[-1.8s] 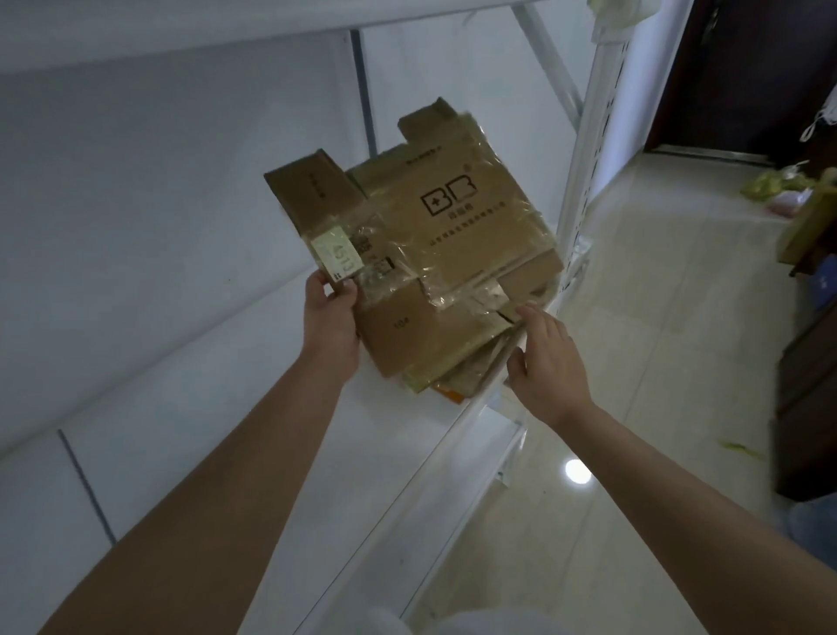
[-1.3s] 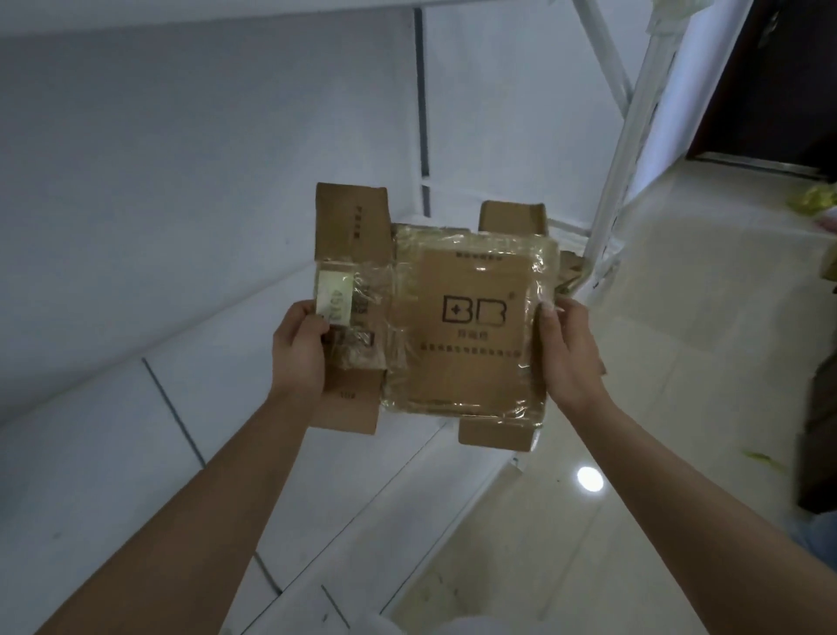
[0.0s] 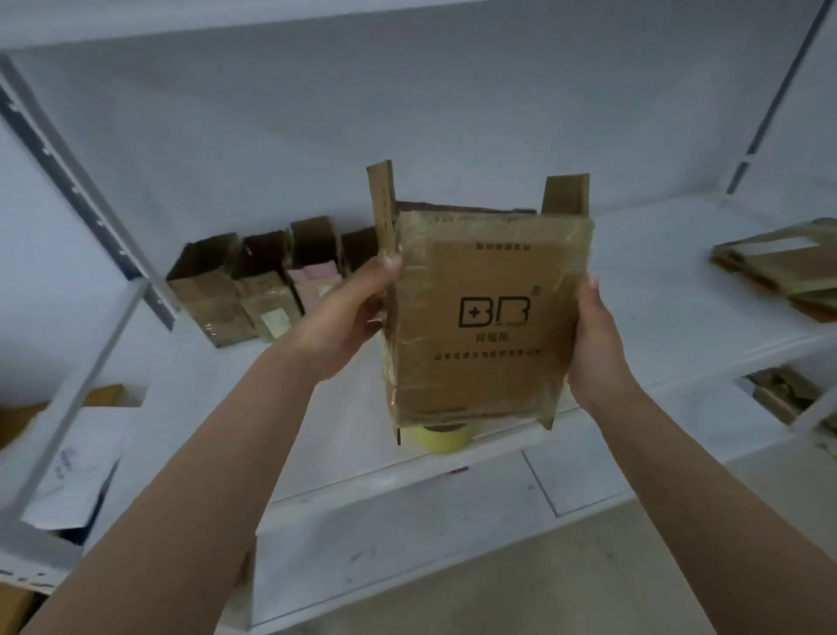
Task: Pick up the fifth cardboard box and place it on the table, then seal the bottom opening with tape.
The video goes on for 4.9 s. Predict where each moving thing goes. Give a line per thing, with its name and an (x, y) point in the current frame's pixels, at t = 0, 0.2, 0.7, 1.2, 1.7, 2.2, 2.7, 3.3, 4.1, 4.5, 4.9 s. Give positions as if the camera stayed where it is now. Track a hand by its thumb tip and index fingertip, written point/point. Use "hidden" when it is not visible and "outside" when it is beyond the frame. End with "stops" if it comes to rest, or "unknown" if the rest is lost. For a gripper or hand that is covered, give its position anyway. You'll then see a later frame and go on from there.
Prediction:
brown cardboard box with BR logo: (484, 314) (332, 314) (257, 320) (273, 339) (269, 352) (248, 360) (256, 363) (262, 360) (329, 400) (342, 408) (320, 399)
roll of yellowish clear tape: (443, 436) (443, 436) (443, 436) (443, 436) (443, 436) (443, 436) (443, 436) (451, 412) (348, 326) (327, 333) (330, 330)
left hand: (405, 265)/(419, 270) (199, 242)/(274, 261) (143, 242)/(215, 258) (174, 269)/(227, 274) (216, 311)/(229, 281) (206, 311)/(205, 297) (199, 282)/(219, 294) (222, 308)/(226, 298) (308, 339)/(306, 334) (315, 347)/(333, 336) (303, 280)/(332, 316)
right hand: (584, 274)/(530, 271) (432, 273)/(385, 270) (350, 277)/(328, 276) (363, 277)/(331, 296) (322, 314)/(338, 266) (320, 284)/(312, 297) (323, 311)/(321, 305) (429, 445)/(443, 423) (303, 295)/(332, 311) (286, 294)/(310, 318) (281, 293)/(312, 317)

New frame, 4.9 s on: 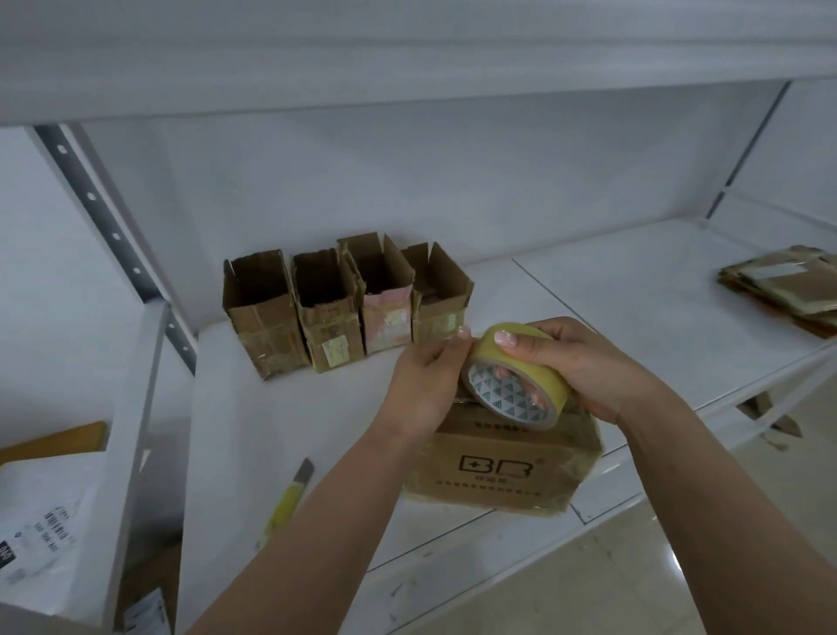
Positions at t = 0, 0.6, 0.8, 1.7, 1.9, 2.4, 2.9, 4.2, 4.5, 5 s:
brown cardboard box with BR logo: (501, 452) (509, 464) (504, 477) (493, 492) (479, 466) (445, 439) stops
roll of yellowish clear tape: (515, 377) (529, 381) (509, 384) (504, 406) (494, 373) (458, 361) (445, 365) (450, 384) stops
left hand: (466, 320)/(492, 357) (409, 345)/(439, 365) (400, 355)/(432, 377) (402, 376)/(430, 396) (390, 351)/(418, 368) (365, 351)/(393, 364) (351, 349)/(380, 369) (352, 440)/(373, 434) (358, 438)/(376, 429) (356, 452)/(376, 445)
right hand: (485, 341)/(486, 362) (474, 333)/(518, 365) (489, 344)/(509, 374) (514, 439)/(524, 415) (513, 396)/(516, 378) (466, 381)/(480, 367) (451, 335)/(456, 351) (425, 348)/(433, 357) (424, 342)/(433, 356) (424, 341)/(435, 359)

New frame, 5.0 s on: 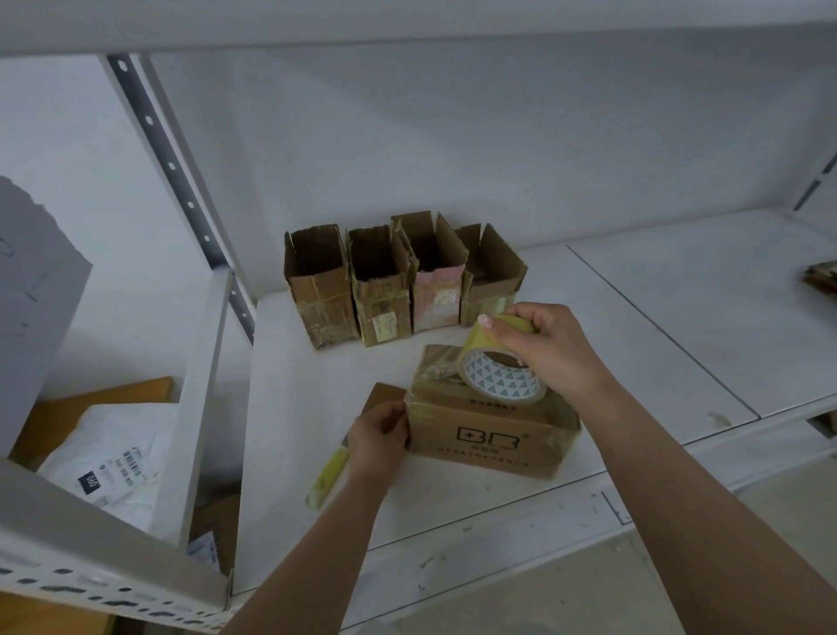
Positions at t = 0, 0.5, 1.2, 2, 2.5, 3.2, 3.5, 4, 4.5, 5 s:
brown cardboard box with BR logo: (489, 422) (490, 420) (494, 419) (498, 418) (503, 410) (490, 406) (490, 406) (490, 406) (460, 388) (464, 386)
roll of yellowish clear tape: (504, 360) (505, 359) (550, 365) (576, 373) (653, 432) (592, 436) (566, 439) (567, 439) (578, 436) (624, 451)
yellow utility knife: (328, 474) (328, 474) (328, 474) (328, 474) (328, 474) (328, 474) (346, 447) (345, 362) (547, 335) (559, 347)
left hand: (402, 424)/(421, 419) (404, 345)/(427, 358) (452, 337)/(453, 338) (517, 363)/(509, 334) (554, 368)/(517, 345) (427, 335)/(425, 315) (345, 447)/(323, 445) (343, 361)/(350, 363) (538, 328)/(540, 364) (553, 340)/(546, 377)
right hand: (480, 317)/(488, 337) (481, 319)/(488, 336) (514, 310)/(542, 343) (555, 314)/(576, 355) (603, 380)/(648, 413) (565, 388)/(602, 422) (546, 389)/(573, 425) (545, 387)/(569, 426) (577, 422)/(570, 428) (585, 402)/(586, 397)

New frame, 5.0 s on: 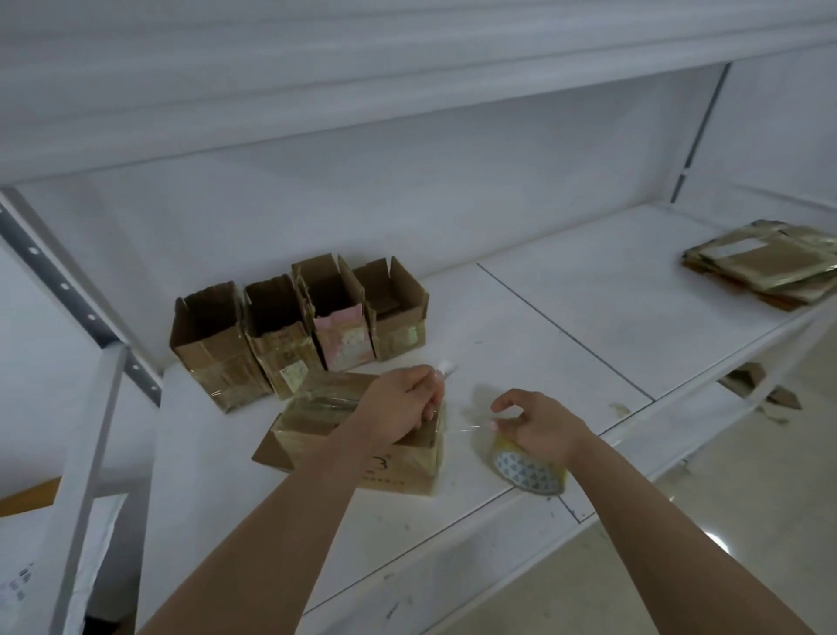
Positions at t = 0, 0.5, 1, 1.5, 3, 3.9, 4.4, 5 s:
roll of yellowish clear tape: (528, 461) (526, 474) (535, 479) (528, 476) (460, 456) (505, 471) (486, 501) (479, 500)
yellow utility knife: (439, 374) (475, 411) (443, 369) (457, 398) (372, 385) (208, 487) (290, 506) (295, 509)
left hand: (439, 368)/(437, 405) (458, 405)/(446, 415) (452, 393)/(434, 382) (443, 432)/(446, 403) (428, 383)/(423, 406) (261, 459)/(268, 492) (324, 484)/(339, 510) (329, 478)/(334, 517)
right hand: (488, 420)/(489, 414) (497, 420)/(504, 427) (523, 421)/(527, 432) (508, 415)/(514, 426) (434, 391)/(443, 395) (440, 430)/(461, 411) (425, 467)/(450, 457) (425, 460)/(444, 455)

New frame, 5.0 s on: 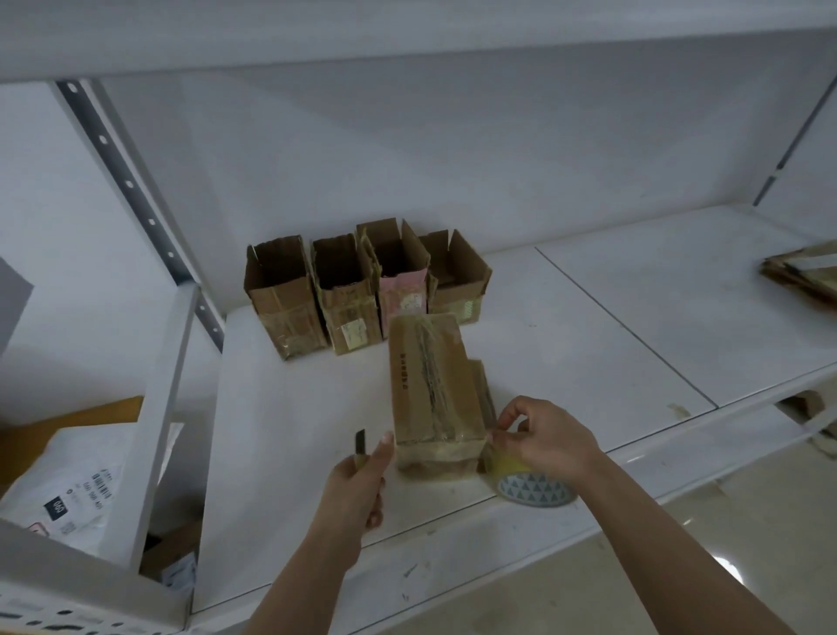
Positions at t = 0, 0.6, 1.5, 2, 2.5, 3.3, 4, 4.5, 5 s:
brown cardboard box with BR logo: (435, 393) (433, 383) (438, 376) (436, 381) (432, 378) (468, 437) (455, 416) (458, 417) (452, 401)
roll of yellowish clear tape: (531, 475) (539, 471) (578, 479) (586, 496) (575, 486) (584, 477) (610, 464) (553, 431) (543, 423)
yellow utility knife: (360, 453) (489, 373) (520, 418) (476, 372) (494, 365) (523, 368) (551, 372) (480, 424) (436, 404)
left hand: (388, 432)/(387, 469) (485, 369)/(485, 410) (520, 405)/(487, 431) (481, 400)/(479, 397) (509, 402)/(479, 382) (509, 410)/(491, 349) (571, 397)/(534, 366) (488, 444)/(501, 423) (452, 424)/(471, 390)
right hand: (481, 429)/(498, 427) (508, 438)/(499, 429) (528, 416)/(544, 433) (548, 433)/(560, 453) (539, 417)/(550, 438) (550, 415)/(557, 434) (587, 394)/(594, 415) (545, 368)/(546, 385) (539, 357)/(540, 374)

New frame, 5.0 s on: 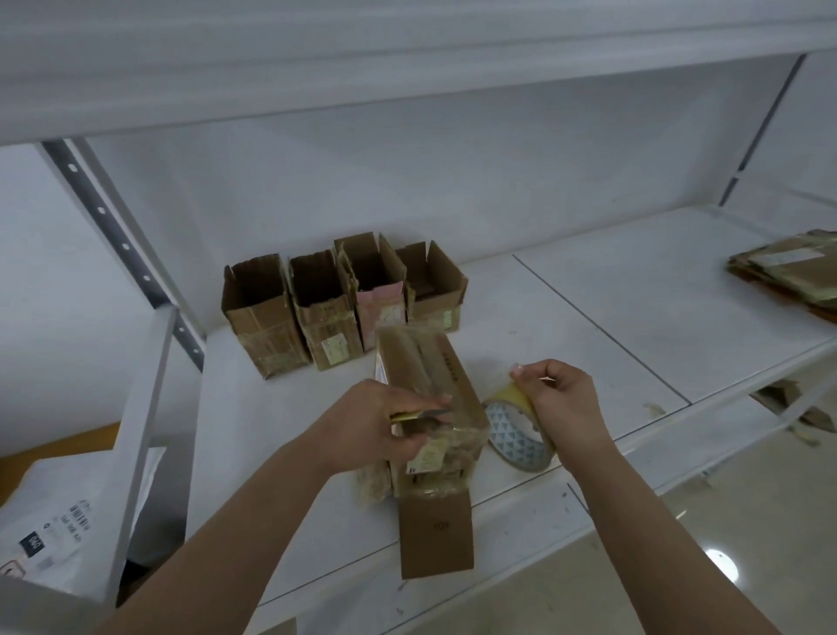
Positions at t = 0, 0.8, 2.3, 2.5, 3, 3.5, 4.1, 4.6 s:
brown cardboard box with BR logo: (429, 412) (409, 406) (404, 401) (404, 401) (404, 401) (404, 401) (389, 399) (391, 405)
roll of yellowish clear tape: (519, 429) (513, 433) (536, 444) (526, 457) (476, 477) (478, 475) (470, 474) (498, 479)
yellow utility knife: (412, 416) (380, 365) (298, 382) (308, 393) (333, 454) (312, 423) (428, 374) (429, 379)
left hand: (428, 436)/(446, 401) (393, 355)/(412, 350) (334, 370)/(325, 401) (339, 388)/(333, 416) (357, 445)/(354, 476) (343, 421)/(336, 441) (425, 375)/(427, 410) (425, 380)/(423, 415)
right hand: (513, 365)/(514, 381) (492, 365)/(493, 380) (492, 392)/(503, 384) (481, 411)/(495, 401) (435, 428)/(445, 424) (443, 426)/(453, 422) (435, 422)/(447, 438) (449, 438)/(455, 438)

